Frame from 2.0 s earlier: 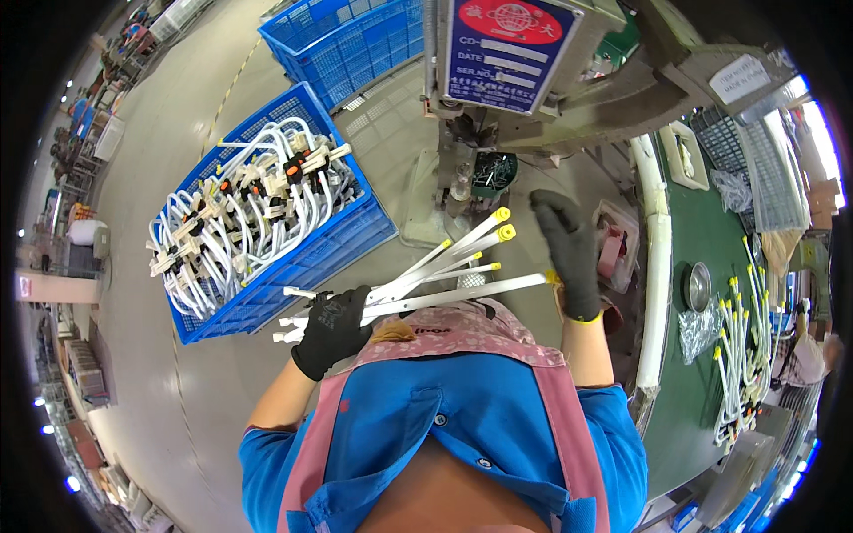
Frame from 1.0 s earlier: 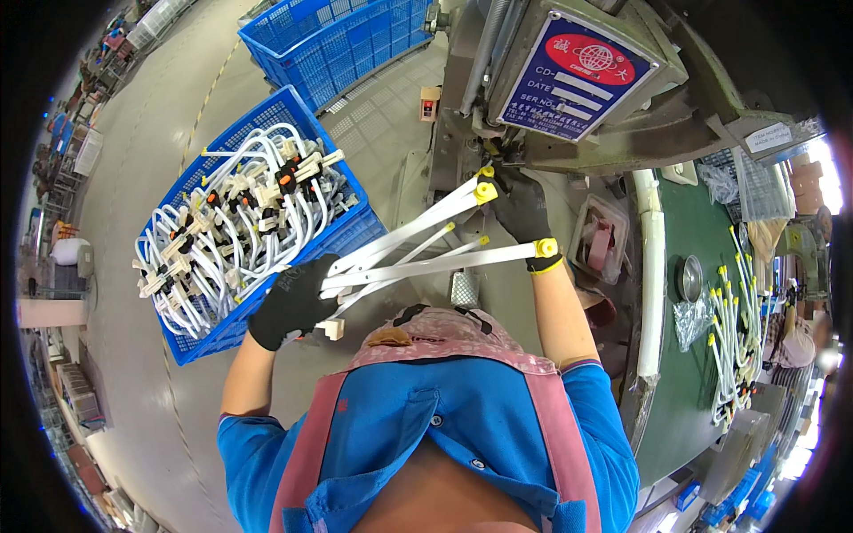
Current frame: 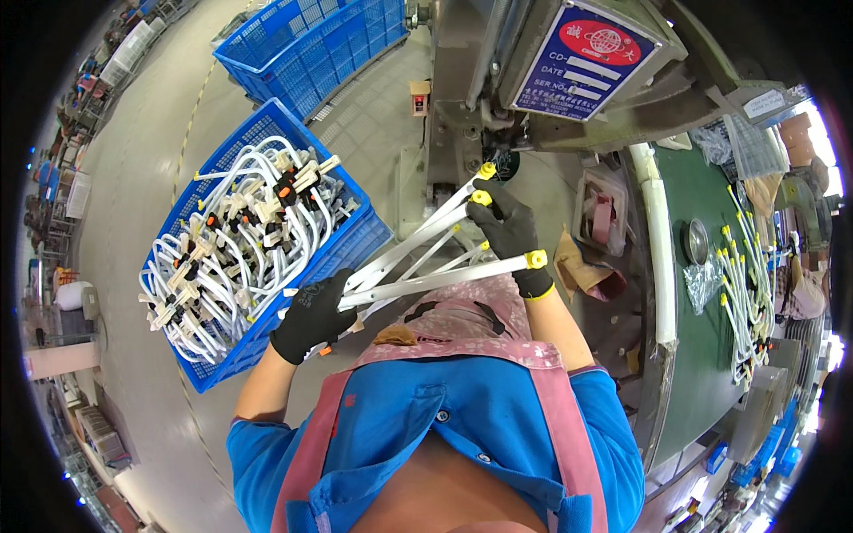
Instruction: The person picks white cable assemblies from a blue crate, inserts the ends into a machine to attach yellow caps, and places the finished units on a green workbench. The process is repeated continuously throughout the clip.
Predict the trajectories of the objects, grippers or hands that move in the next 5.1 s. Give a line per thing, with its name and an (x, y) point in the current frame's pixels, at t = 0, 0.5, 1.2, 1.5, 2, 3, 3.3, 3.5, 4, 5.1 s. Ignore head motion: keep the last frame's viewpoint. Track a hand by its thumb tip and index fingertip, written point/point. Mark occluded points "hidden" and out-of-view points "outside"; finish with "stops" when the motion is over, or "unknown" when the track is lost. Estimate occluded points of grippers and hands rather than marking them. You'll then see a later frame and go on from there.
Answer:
bundle of white U-shaped tubes with yellow caps: (397, 261) (394, 263) (384, 239) (395, 241) (404, 253) (370, 237) (360, 237) (365, 242) (367, 247) (351, 245)
left hand: (351, 313)/(350, 271) (355, 318)/(352, 268) (360, 276)/(361, 227) (372, 282)/(371, 233) (379, 291)/(378, 244) (351, 265)/(341, 224) (346, 265)/(332, 228) (354, 267)/(340, 233) (354, 286)/(341, 246) (339, 278)/(325, 249)
right hand: (472, 208)/(477, 184) (474, 196)/(477, 173) (492, 164)/(498, 146) (492, 163)/(496, 147) (478, 170)/(482, 160) (511, 176)/(513, 164) (483, 160)/(487, 157) (481, 158)/(486, 155) (480, 165)/(483, 156) (497, 243)/(500, 236)

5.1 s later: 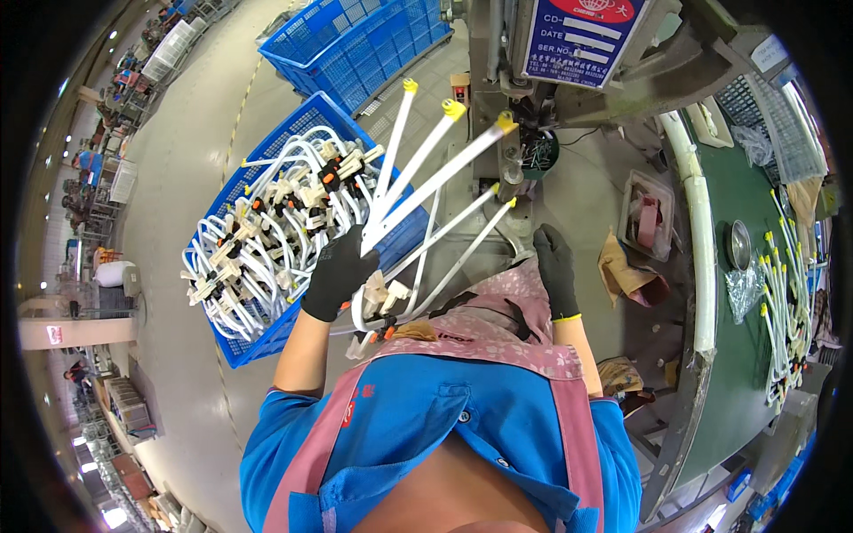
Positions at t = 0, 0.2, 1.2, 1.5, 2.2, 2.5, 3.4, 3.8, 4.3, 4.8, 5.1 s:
bundle of white U-shaped tubes with yellow caps: (389, 227) (363, 234) (426, 453) (444, 423) (450, 341) (442, 360) (422, 283) (419, 270) stops
left hand: (375, 258)/(364, 230) (356, 270)/(342, 251) (252, 475)/(240, 458) (327, 400)/(321, 400) (481, 396)/(457, 364) (449, 435)/(431, 405) (383, 372)/(386, 347) (379, 354)/(386, 321) (371, 350)/(381, 315) (373, 349)/(381, 312) (373, 350)/(380, 322)
right hand: (536, 234)/(540, 227) (512, 248)/(509, 246) (457, 312)/(415, 315) (465, 366)/(452, 361) (474, 381)/(456, 379) (466, 295)/(462, 295) (527, 143)/(529, 140) (520, 147)/(525, 138) (519, 157)/(523, 151) (509, 192)/(507, 180) (492, 191)/(497, 187)

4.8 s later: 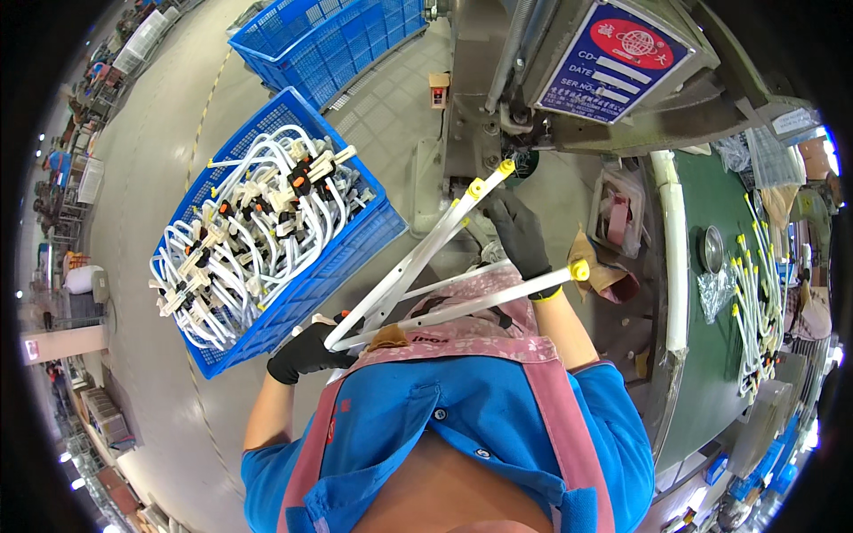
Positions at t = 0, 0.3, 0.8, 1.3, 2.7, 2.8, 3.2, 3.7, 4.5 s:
bundle of white U-shaped tubes with yellow caps: (400, 280) (401, 283) (415, 280) (409, 260) (417, 258) (417, 258) (413, 255) (406, 259) (417, 261)
left hand: (353, 363)/(359, 325) (353, 363)/(358, 334) (361, 351)/(365, 334) (359, 327)/(361, 311) (367, 336)/(374, 302) (367, 335)/(375, 301) (365, 329)/(372, 302) (355, 319)/(360, 300) (369, 326)/(370, 297)
right hand: (490, 203)/(488, 190) (473, 203)/(477, 197) (508, 175)/(508, 165) (509, 156)/(512, 158) (508, 161)/(514, 163) (508, 161)/(513, 159) (499, 158)/(507, 162) (494, 162)/(498, 164) (582, 198)/(584, 179)

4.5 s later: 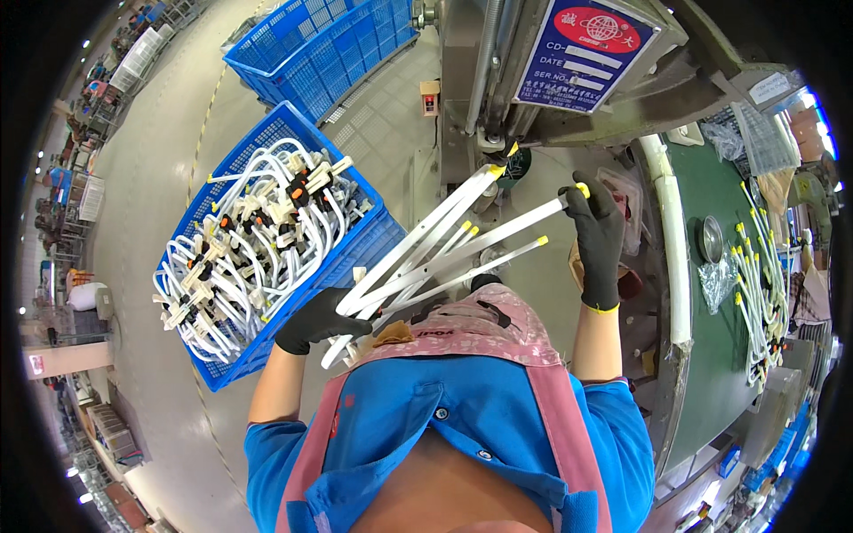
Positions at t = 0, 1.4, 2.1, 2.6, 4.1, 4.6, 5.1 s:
bundle of white U-shaped tubes with yellow caps: (413, 264) (384, 270) (387, 273) (394, 262) (795, 318) (779, 357) (807, 336)
left hand: (369, 331)/(370, 303) (354, 350)/(350, 327) (359, 346)/(357, 326) (363, 340)/(361, 333) (736, 358)/(755, 356) (721, 286)/(721, 269) (757, 283)/(758, 277)
right hand: (574, 193)/(575, 175) (498, 160)/(502, 153) (487, 206)/(488, 204) (428, 279)/(429, 259) (740, 409)/(748, 395) (740, 434)/(740, 432) (766, 414)/(766, 410)

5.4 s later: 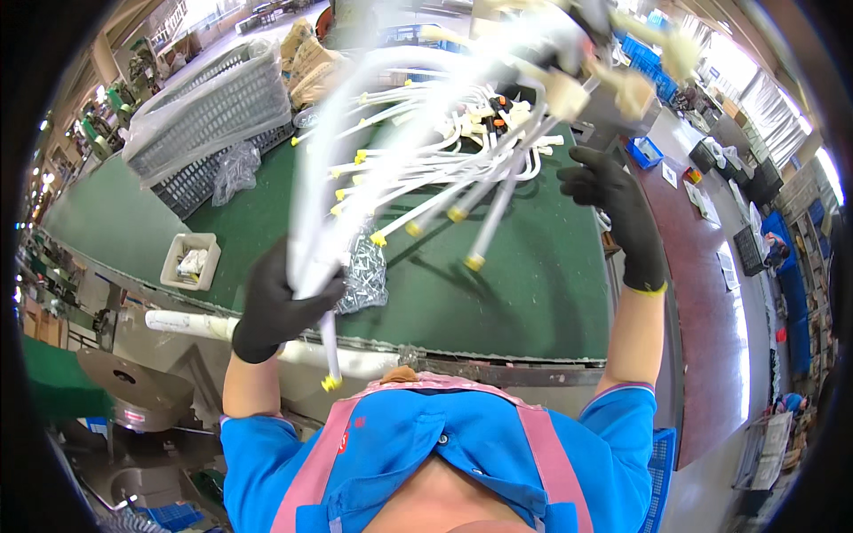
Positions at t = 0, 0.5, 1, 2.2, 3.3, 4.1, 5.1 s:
bundle of white U-shaped tubes with yellow caps: (460, 93) (647, 351) (621, 377) (588, 177) (473, 146) (450, 144) (450, 144)
left hand: (337, 291)/(326, 241) (506, 436)/(545, 405) (443, 450)/(465, 424) (399, 297)/(402, 275) (429, 231)/(430, 174) (342, 241)/(325, 218) (321, 215)/(323, 206)
right hand: (600, 170)/(572, 155) (733, 380)/(692, 342) (664, 423)/(645, 396) (617, 237)/(615, 211) (534, 145)/(537, 133) (507, 218)/(503, 222) (376, 294)/(366, 281)

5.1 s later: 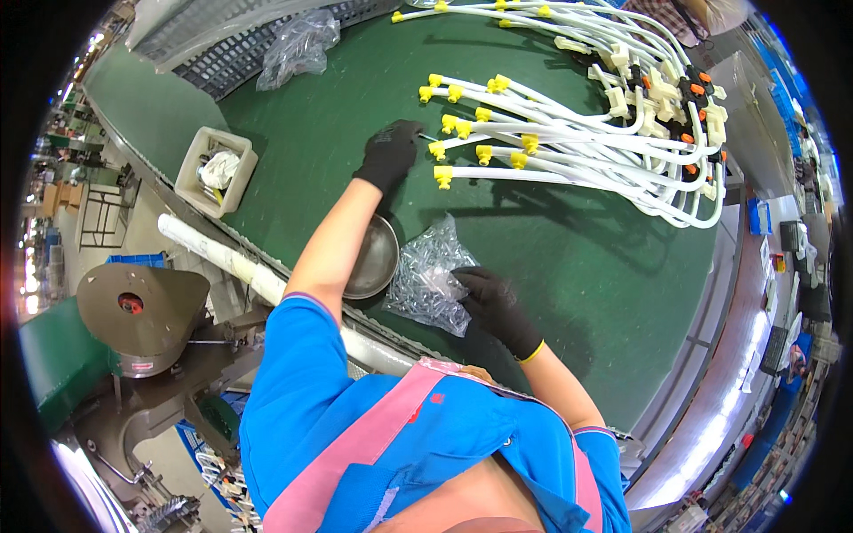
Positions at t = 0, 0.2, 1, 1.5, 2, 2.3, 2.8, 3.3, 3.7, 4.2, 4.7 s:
clear plastic bag of rivets: (432, 277) (432, 283) (468, 393) (525, 422) (477, 367) (398, 313) (362, 273) (356, 263) (377, 262) (366, 252) (346, 251)
left hand: (413, 145)/(420, 131) (424, 147)/(429, 138) (477, 350)/(517, 324) (521, 374)/(521, 352) (425, 336)/(417, 313) (345, 272)/(351, 266) (353, 245)/(358, 250) (362, 250)/(366, 236) (367, 255)/(376, 244) (356, 244)/(368, 239) (334, 241)/(349, 236)
right hand: (459, 300)/(452, 279) (463, 315)/(455, 295) (492, 358)/(483, 352) (552, 352)/(549, 332) (516, 305)/(501, 293) (467, 259)/(461, 250) (419, 221)/(431, 225) (385, 221)/(411, 221) (436, 200)/(460, 205) (431, 218)/(445, 189) (428, 209)/(443, 214)

